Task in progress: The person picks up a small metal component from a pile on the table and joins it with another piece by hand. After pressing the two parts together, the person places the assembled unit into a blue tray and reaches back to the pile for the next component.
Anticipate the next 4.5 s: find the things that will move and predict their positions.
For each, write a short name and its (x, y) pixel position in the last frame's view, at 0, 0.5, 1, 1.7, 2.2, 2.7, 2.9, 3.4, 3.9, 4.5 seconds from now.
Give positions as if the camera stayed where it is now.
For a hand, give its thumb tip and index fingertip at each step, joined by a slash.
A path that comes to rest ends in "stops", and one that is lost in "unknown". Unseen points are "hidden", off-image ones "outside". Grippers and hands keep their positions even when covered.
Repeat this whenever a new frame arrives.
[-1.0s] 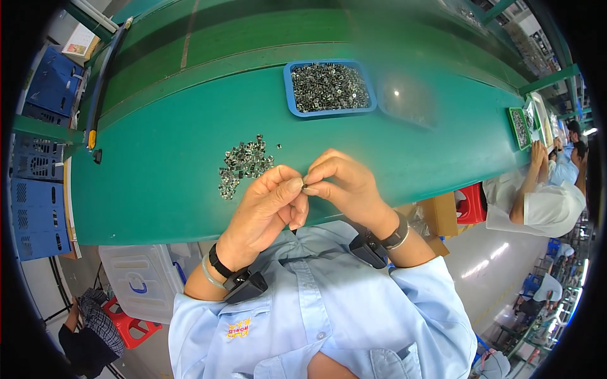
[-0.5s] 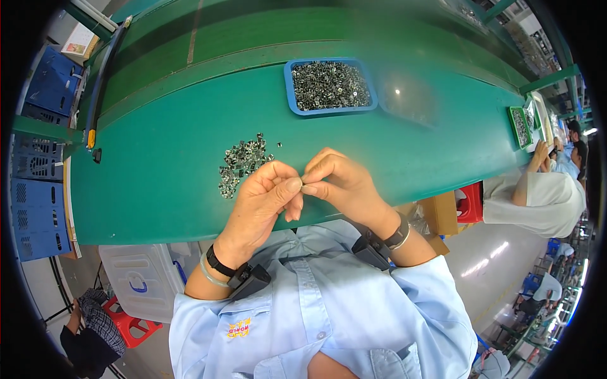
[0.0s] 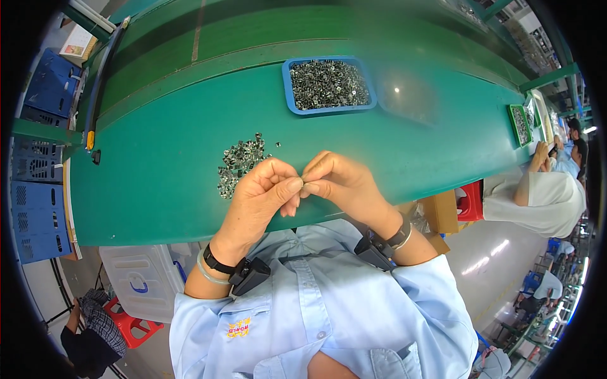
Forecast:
small black and silver metal clip: (278, 144) (278, 144) (278, 144) (283, 166) (287, 182) (296, 183) (295, 185) (297, 179) (301, 190) (299, 186)
left hand: (296, 178)/(296, 182) (296, 178)/(297, 182) (279, 168)/(288, 177) (239, 177)/(252, 181) (277, 174)/(290, 180) (286, 178)/(294, 183) (285, 179)/(292, 184) (287, 174)/(291, 180) (286, 182)/(294, 190) (286, 177)/(293, 187)
right hand: (309, 188)/(308, 184) (310, 186)/(309, 182) (309, 171)/(307, 164) (286, 153)/(285, 141) (298, 189)/(297, 177) (303, 188)/(303, 180) (302, 191)/(303, 183) (305, 185)/(306, 178) (305, 193)/(308, 186) (304, 192)/(307, 185)

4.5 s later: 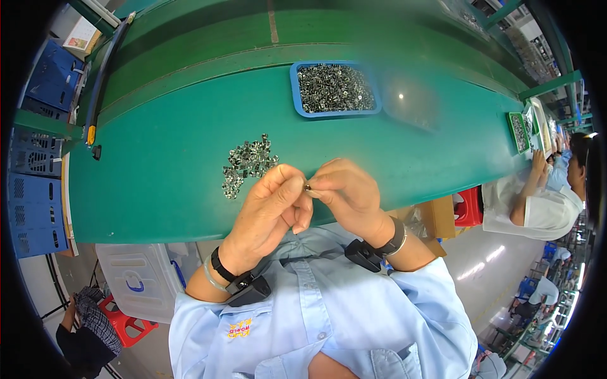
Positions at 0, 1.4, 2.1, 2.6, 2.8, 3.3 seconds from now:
small black and silver metal clip: hidden hidden (265, 138) (275, 160) (285, 155) (296, 164)
left hand: (295, 178)/(301, 188) (284, 169)/(292, 169) (251, 175)/(260, 166) (266, 154)/(272, 156) (265, 154)/(271, 155) (289, 168)/(292, 161)
right hand: (311, 193)/(314, 186) (340, 118)/(341, 107) (275, 139)/(274, 132) (285, 161)/(281, 153) (294, 160)/(292, 151) (302, 167)/(302, 161)

